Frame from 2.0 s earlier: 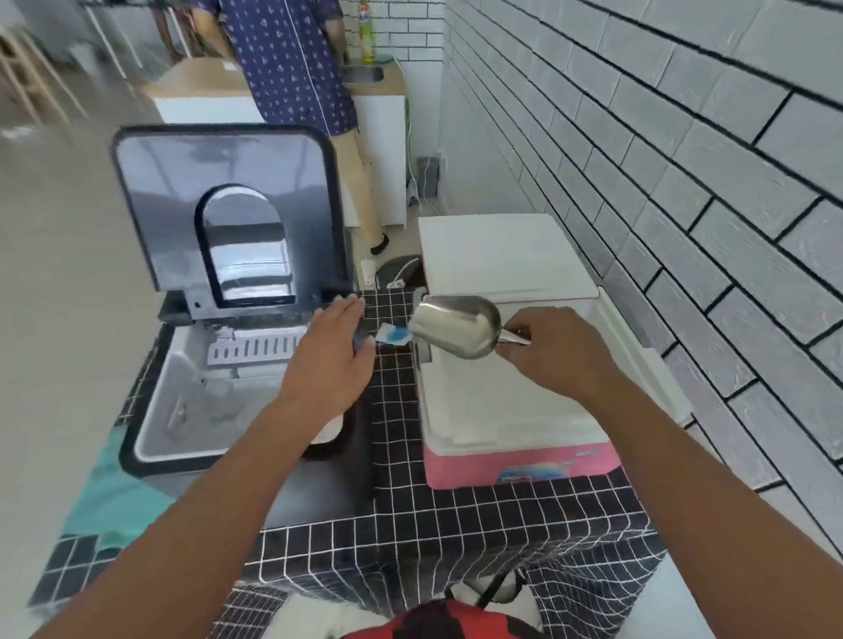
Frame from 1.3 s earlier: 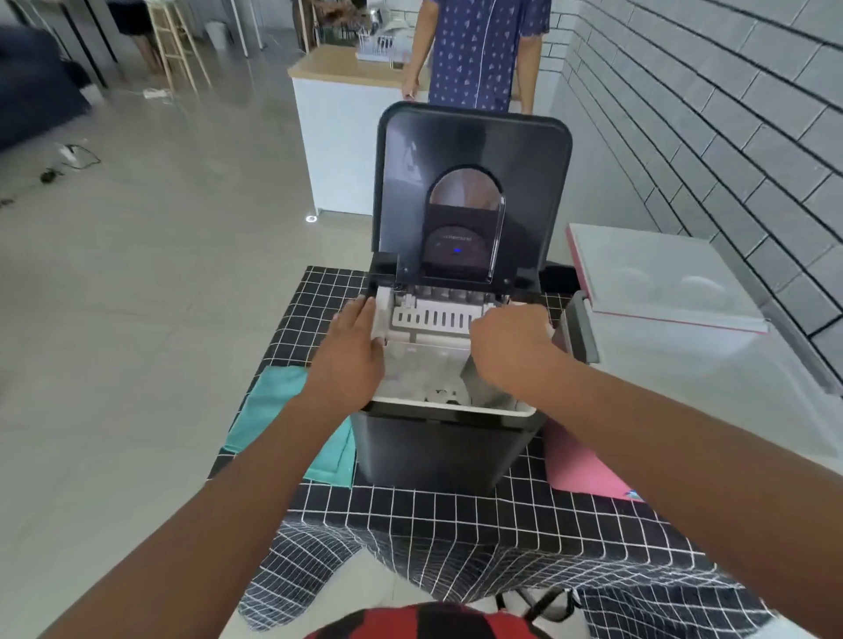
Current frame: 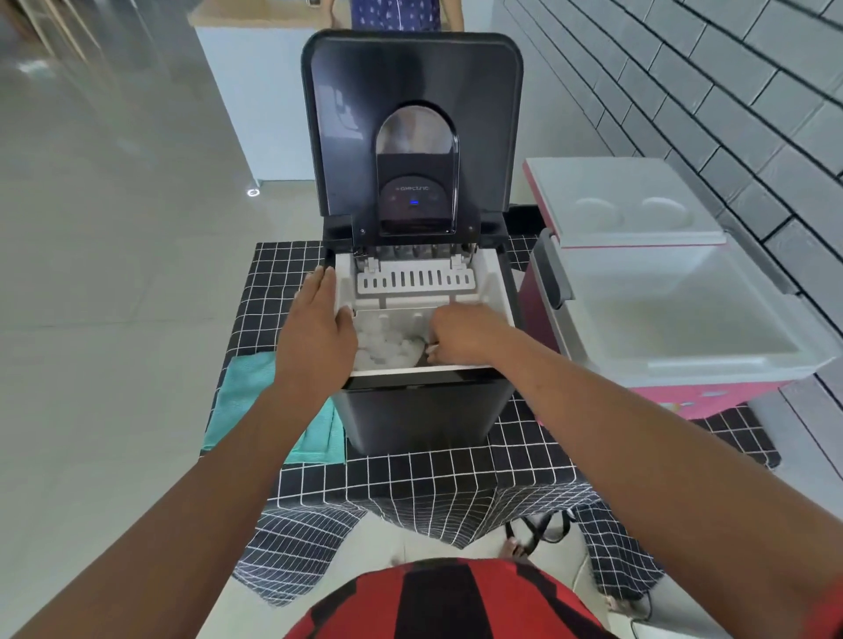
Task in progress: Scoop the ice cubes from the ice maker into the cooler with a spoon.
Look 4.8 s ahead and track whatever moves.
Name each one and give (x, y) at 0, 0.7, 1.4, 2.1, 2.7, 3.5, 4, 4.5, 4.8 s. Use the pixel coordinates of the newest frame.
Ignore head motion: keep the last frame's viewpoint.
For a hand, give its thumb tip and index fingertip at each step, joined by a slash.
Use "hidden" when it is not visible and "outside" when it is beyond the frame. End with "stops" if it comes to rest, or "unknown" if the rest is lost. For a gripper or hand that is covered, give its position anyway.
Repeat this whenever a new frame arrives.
metal ice scoop: (411, 350) (418, 333) (467, 295) (652, 315) (667, 323) (632, 235) (496, 281) (467, 342) (432, 338)
scoopful of ice cubes: (387, 348) (399, 331) (450, 291) (649, 307) hidden hidden hidden hidden hidden
left hand: (341, 306)/(324, 268) (335, 301)/(324, 270) (349, 298)/(348, 261) (588, 280)/(571, 253) (582, 302)/(554, 259) (529, 248)/(529, 218) (363, 304)/(353, 262) (340, 310)/(328, 266) (341, 309)/(327, 265)
right hand: (433, 352)/(444, 348) (446, 336)/(450, 324) (503, 306)/(504, 298) (687, 328)/(700, 338) (702, 334)/(697, 338) (667, 258)/(682, 268) (560, 255)/(555, 264) (462, 298)/(461, 306) (467, 320)/(470, 317)

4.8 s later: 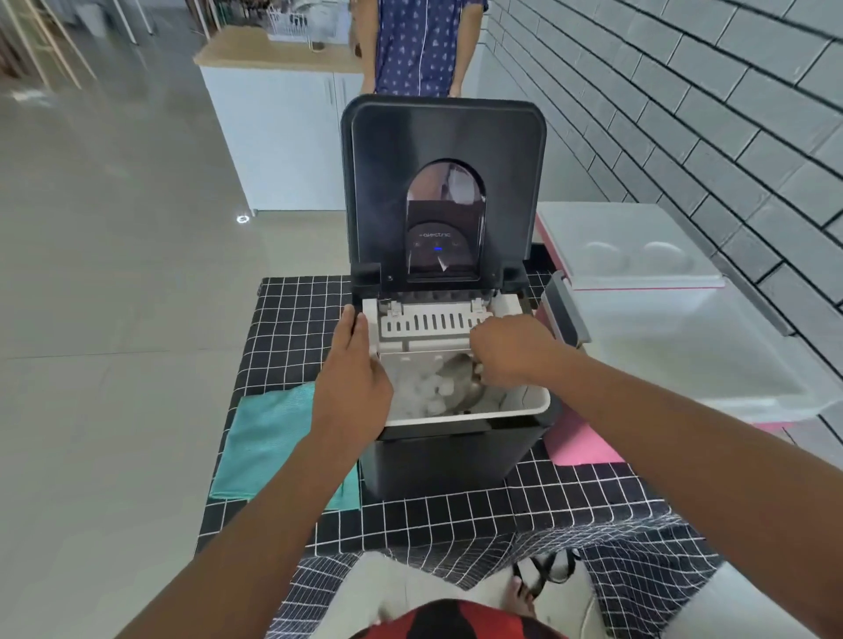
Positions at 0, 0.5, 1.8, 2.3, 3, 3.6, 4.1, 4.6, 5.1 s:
metal ice scoop: (458, 382) (444, 394) (449, 368) (465, 349) (650, 334) (723, 356) (710, 337) (535, 327) (471, 392)
scoopful of ice cubes: (429, 391) (425, 395) (429, 369) (452, 346) (642, 328) hidden hidden hidden hidden
left hand: (371, 354)/(356, 310) (371, 354)/(356, 310) (369, 350)/(359, 311) (371, 352)/(360, 311) (558, 306)/(557, 267) (600, 350)/(591, 304) (611, 339)/(588, 309) (371, 352)/(363, 320) (369, 351)/(352, 307)
right hand: (493, 364)/(496, 361) (471, 391)/(474, 379) (478, 375)/(473, 360) (499, 364)/(496, 343) (684, 355)/(688, 347) (766, 362)/(763, 356) (749, 352)/(751, 353) (595, 323)/(594, 324) (506, 370)/(509, 373)

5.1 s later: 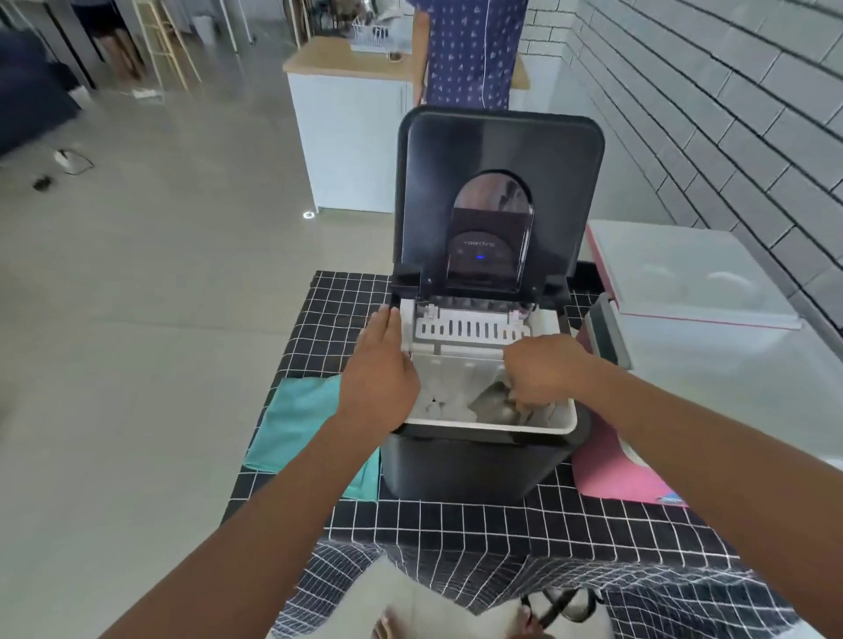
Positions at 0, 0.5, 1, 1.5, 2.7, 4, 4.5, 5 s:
metal ice scoop: (495, 403) (481, 401) (458, 396) (456, 398) (478, 371) (808, 388) (785, 388) (757, 346)
scoopful of ice cubes: hidden (442, 407) (447, 382) (440, 390) (460, 366) (806, 379) (752, 386) hidden
left hand: (400, 349)/(390, 305) (400, 347)/(390, 306) (400, 348)/(390, 309) (400, 348)/(390, 308) (393, 345)/(392, 311) (652, 376)/(630, 324) (629, 379)/(625, 327) (661, 334)/(670, 303)
right hand: (535, 386)/(537, 389) (509, 399)/(520, 400) (496, 401)/(506, 398) (492, 393)/(493, 384) (522, 394)/(519, 392) outside outside/(840, 396) (808, 366)/(810, 369)

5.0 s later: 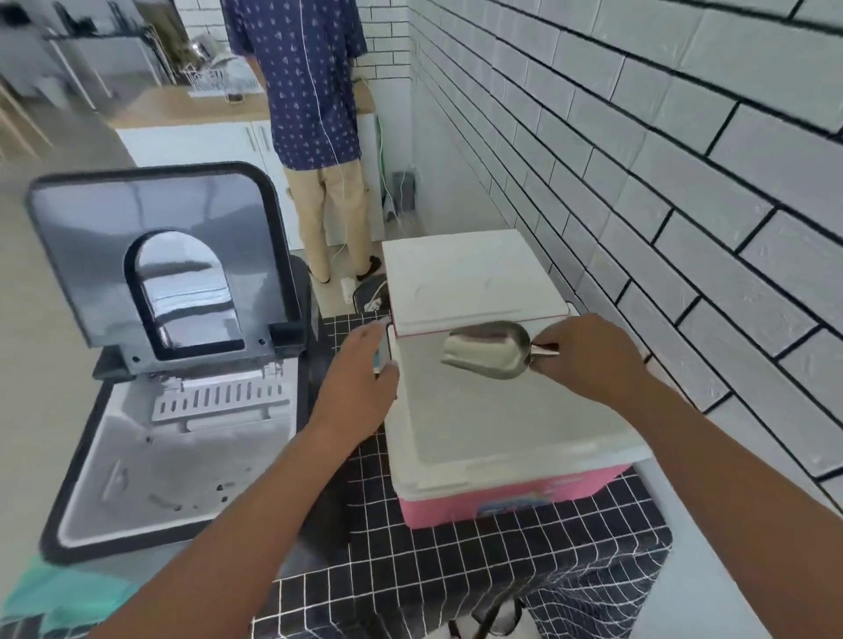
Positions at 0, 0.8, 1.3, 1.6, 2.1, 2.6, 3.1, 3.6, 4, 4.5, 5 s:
metal ice scoop: (491, 349) (230, 410) (226, 462) (223, 491) (235, 478) (213, 493) (212, 484) (200, 478) (203, 479) (203, 479) (189, 465)
left hand: (391, 361)/(397, 326) (115, 445)/(100, 394) (110, 445)/(98, 387) (112, 440)/(96, 386) (113, 438)/(94, 384) (114, 438)/(96, 384) (115, 437)/(96, 384) (115, 436)/(96, 384) (106, 427)/(95, 382) stops
right hand: (532, 361)/(537, 362) (285, 387)/(275, 399) (234, 431)/(243, 431) (235, 435)/(231, 452) (255, 431)/(257, 431) (257, 470)/(245, 469) (241, 470)/(248, 463) (245, 474)/(236, 469) (247, 464)/(246, 454) (237, 473)/(240, 456) (231, 466)/(238, 464)

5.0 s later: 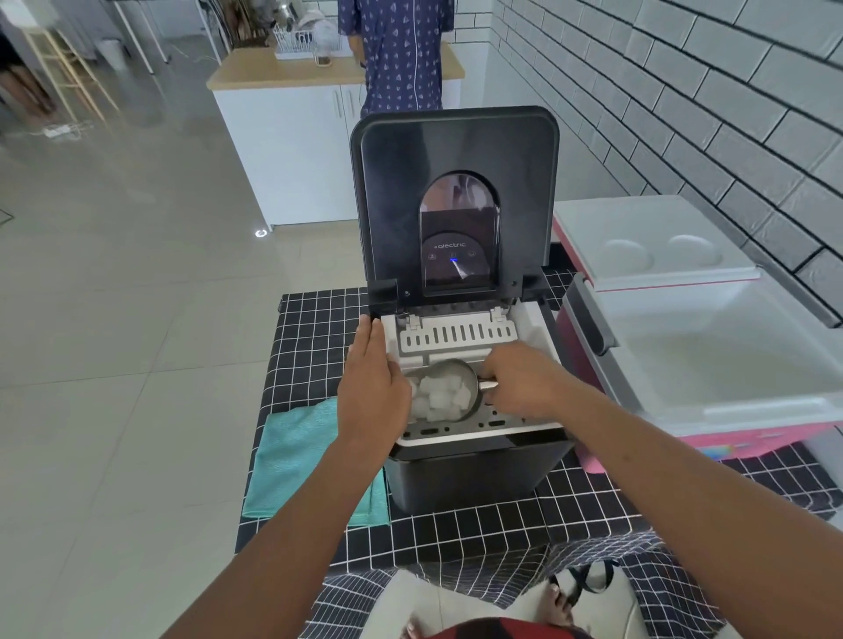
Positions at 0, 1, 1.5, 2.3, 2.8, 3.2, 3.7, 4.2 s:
metal ice scoop: (449, 391) (474, 345) (617, 334) (733, 363) (687, 311) (560, 354) (525, 372) (493, 388)
scoopful of ice cubes: (439, 397) (459, 346) (602, 333) hidden hidden hidden hidden hidden
left hand: (386, 354)/(373, 315) (378, 360)/(378, 322) (507, 332)/(502, 297) (622, 351)/(606, 313) (599, 306)/(580, 268) (412, 366)/(375, 324) (390, 371)/(369, 314) (390, 376)/(370, 313)
right hand: (493, 394)/(494, 393) (513, 361)/(535, 366) (662, 355)/(699, 362) (787, 372)/(774, 380) (728, 335)/(741, 342) (613, 341)/(603, 342) (510, 362)/(507, 373) (509, 367)/(516, 358)

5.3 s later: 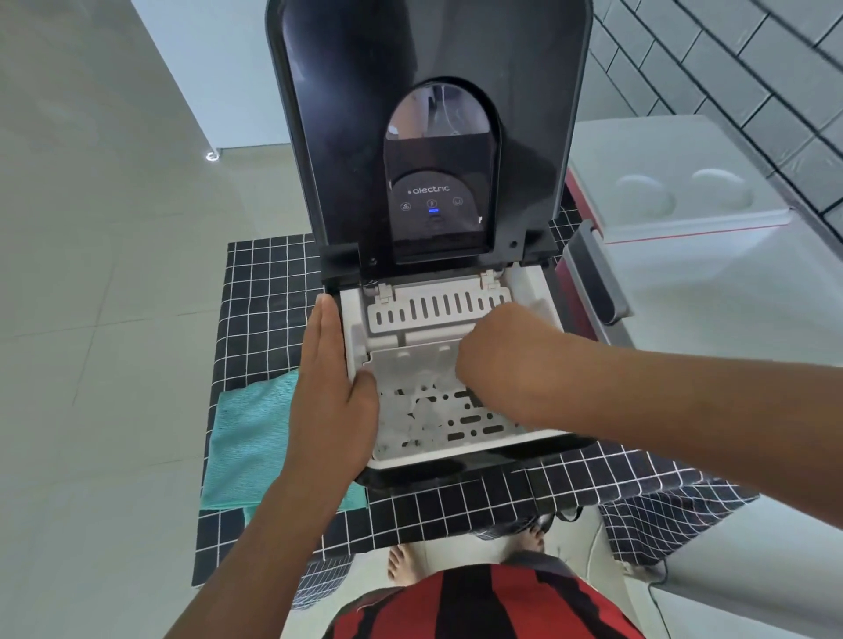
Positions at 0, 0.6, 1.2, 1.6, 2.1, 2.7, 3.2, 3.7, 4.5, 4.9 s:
metal ice scoop: hidden (495, 394) (466, 416) (430, 412) (441, 396) (459, 405) (428, 399) (433, 400) (444, 395) (441, 396)
scoopful of ice cubes: (421, 414) (421, 414) (421, 414) (421, 414) (421, 414) (421, 414) (406, 407) (409, 410) (428, 405) (429, 405)
left hand: (356, 368)/(325, 293) (355, 370)/(325, 293) (355, 370)/(323, 293) (356, 370)/(325, 293) (355, 369)/(322, 294) (356, 369)/(323, 293) (353, 367)/(324, 291) (357, 346)/(329, 292) (338, 350)/(329, 304) (333, 351)/(329, 305)
right hand: (506, 361)/(511, 382) (516, 347)/(525, 353) (486, 388)/(524, 382) (449, 387)/(483, 395) (467, 383)/(518, 381) (489, 400)/(523, 399) (468, 404)/(489, 409) (491, 390)/(501, 386) (503, 392)/(498, 390) (495, 396)/(484, 376)

